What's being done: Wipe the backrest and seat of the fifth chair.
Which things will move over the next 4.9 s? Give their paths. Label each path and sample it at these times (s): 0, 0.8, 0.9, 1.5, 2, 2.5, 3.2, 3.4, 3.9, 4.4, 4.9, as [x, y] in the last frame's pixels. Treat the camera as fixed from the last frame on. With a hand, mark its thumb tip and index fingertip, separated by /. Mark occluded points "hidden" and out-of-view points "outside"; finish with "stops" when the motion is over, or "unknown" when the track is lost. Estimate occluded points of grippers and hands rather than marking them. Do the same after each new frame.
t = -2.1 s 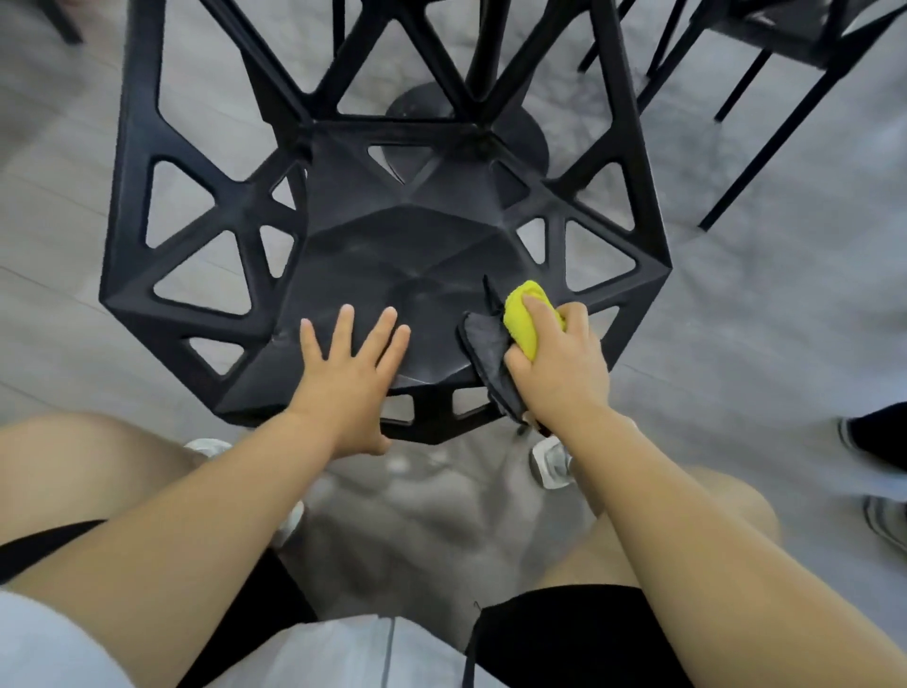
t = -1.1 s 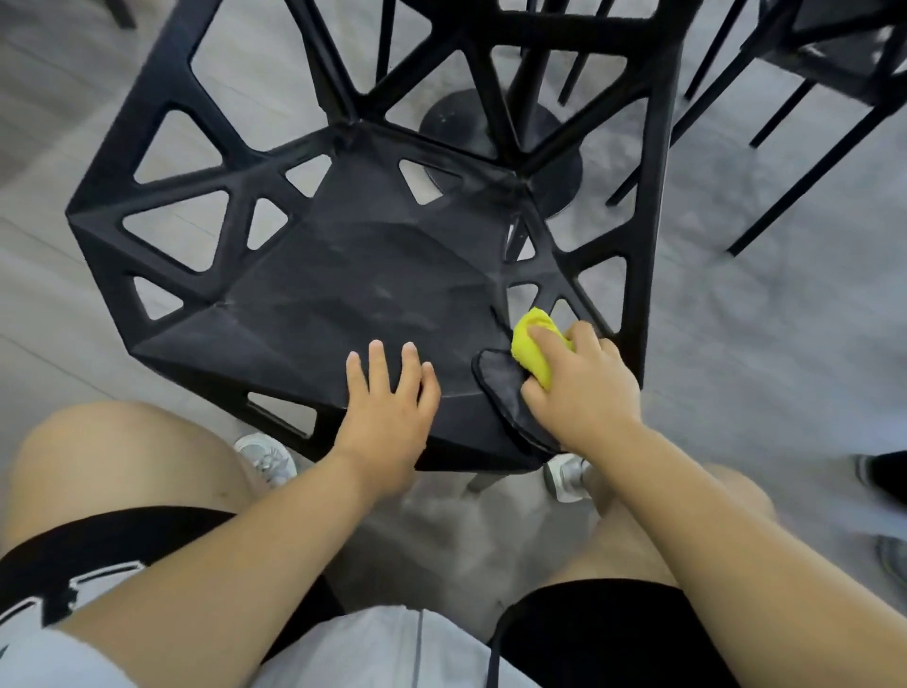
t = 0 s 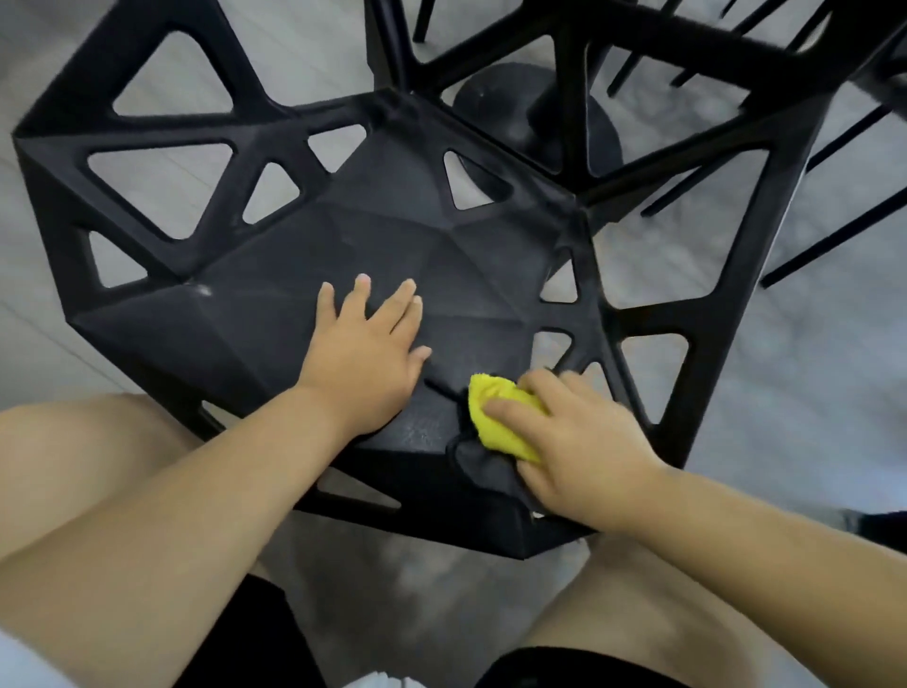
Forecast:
yellow and grey cleaning cloth: [496, 428] [526, 412] [535, 461] [535, 471] [668, 355] [661, 313] [641, 276] [627, 172] [574, 306] [559, 237] [579, 354]
black geometric lattice chair: [394, 262] [405, 270] [402, 270] [405, 283] [408, 286] [404, 266] [400, 268] [400, 263] [402, 258] [409, 265] [408, 265]
left hand: [422, 350]/[410, 301] [427, 352]/[417, 300] [427, 350]/[417, 300] [444, 399]/[448, 351] [458, 392]/[443, 362] [527, 348]/[524, 312] [513, 326]/[509, 315] [511, 324]/[502, 281] [506, 326]/[499, 278] [483, 351]/[477, 298] [460, 369]/[454, 313]
right hand: [522, 452]/[499, 405] [528, 424]/[529, 369] [539, 463]/[520, 400] [528, 522]/[541, 458] [689, 382]/[678, 328] [691, 351]/[670, 302] [681, 309]/[663, 265] [670, 225]/[653, 177] [597, 320]/[562, 297] [584, 257]/[569, 225] [620, 430]/[605, 381]

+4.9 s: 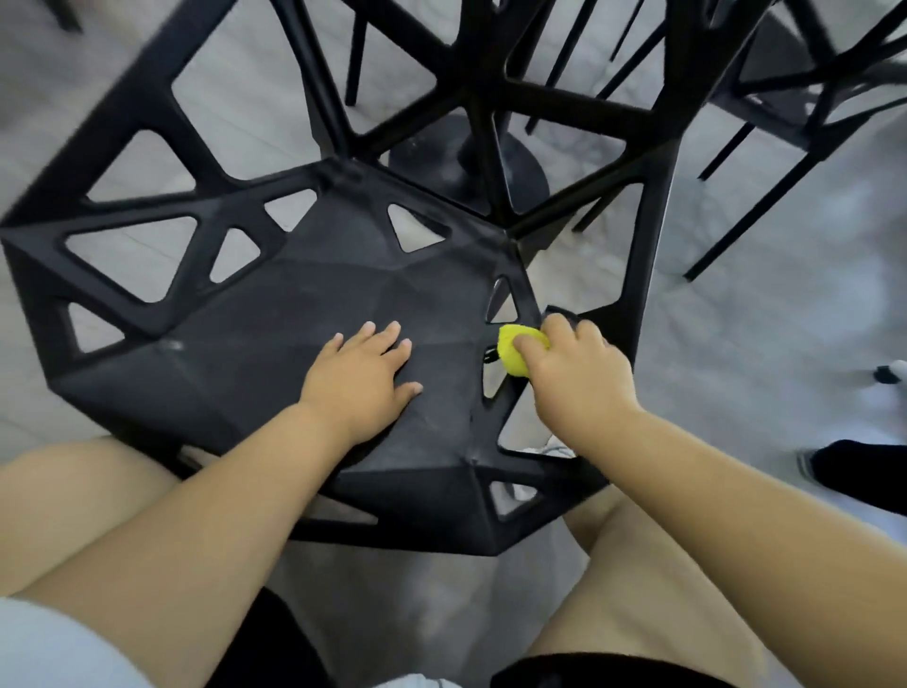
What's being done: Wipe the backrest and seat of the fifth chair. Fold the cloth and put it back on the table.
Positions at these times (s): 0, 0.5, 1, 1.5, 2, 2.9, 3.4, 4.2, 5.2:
yellow and grey cleaning cloth: [519, 349] [474, 455] [459, 472] [526, 370] [526, 353] [434, 284] outside hidden hidden
black geometric lattice chair: [361, 295] [368, 304] [374, 292] [413, 261] [424, 256] [443, 256] [480, 256] stops
left hand: [420, 377]/[409, 332] [387, 495]/[377, 415] [378, 533]/[386, 413] [472, 463]/[456, 364] [462, 413]/[448, 353] [314, 312]/[297, 303] outside unknown
right hand: [563, 408]/[543, 368] [497, 475]/[486, 433] [473, 531]/[462, 469] [550, 423]/[533, 370] [528, 372]/[536, 334] [438, 287]/[431, 261] outside unknown

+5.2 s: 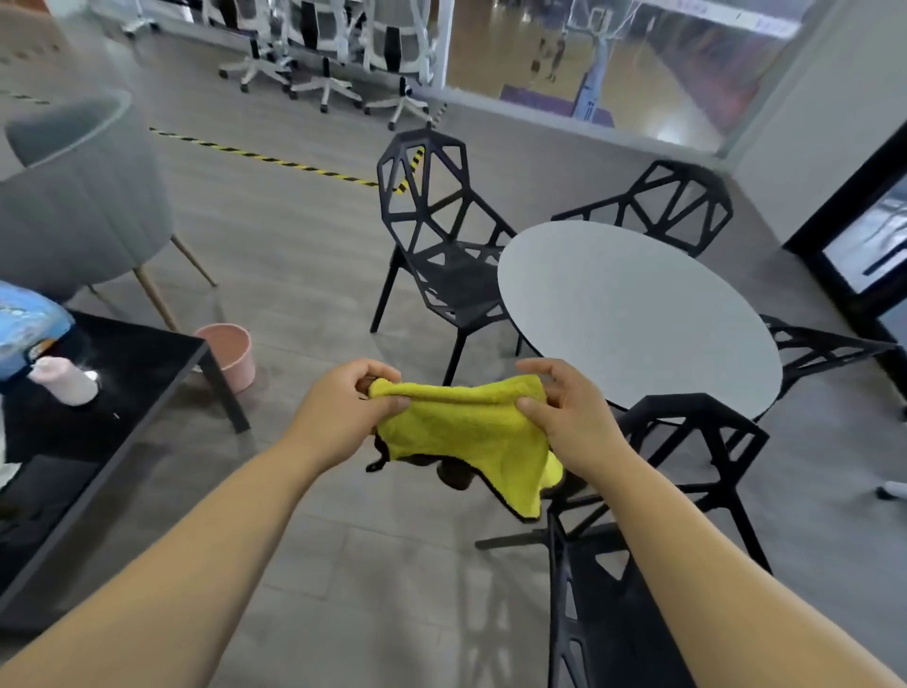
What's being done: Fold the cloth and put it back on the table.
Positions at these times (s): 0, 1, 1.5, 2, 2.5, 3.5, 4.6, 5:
yellow and grey cleaning cloth: [468, 430] [538, 287] [501, 210] [560, 223] [593, 236] [565, 314] [587, 281] [644, 214]
left hand: [407, 401]/[404, 382] [510, 259]/[527, 271] [527, 186]/[530, 188] [554, 201]/[555, 209] [587, 197]/[569, 221] [577, 285]/[578, 287] [608, 261]/[601, 268] [621, 214]/[621, 209]
right hand: [517, 400]/[513, 365] [564, 262]/[553, 240] [518, 210]/[523, 226] [591, 203]/[599, 212] [623, 237]/[628, 238] [610, 301]/[619, 301] [637, 285]/[639, 282] [683, 222]/[678, 204]

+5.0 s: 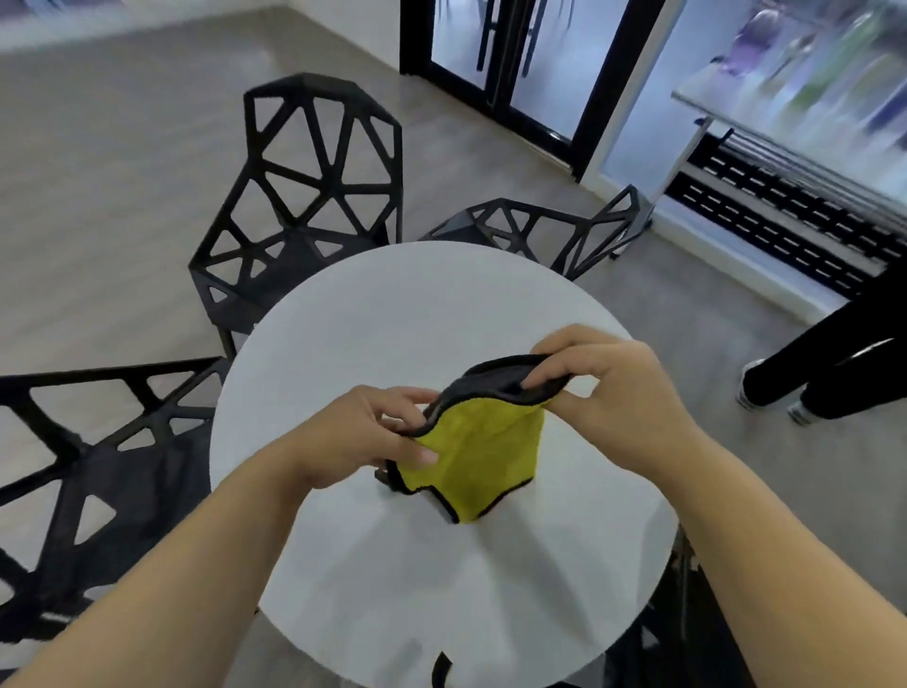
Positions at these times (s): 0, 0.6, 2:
yellow and grey cleaning cloth: [475, 443] [461, 428] [430, 532]
left hand: [433, 471]/[420, 455] [418, 371]/[405, 358] [385, 521]/[377, 517]
right hand: [541, 396]/[521, 388] [551, 365]/[553, 349] [507, 524]/[506, 516]

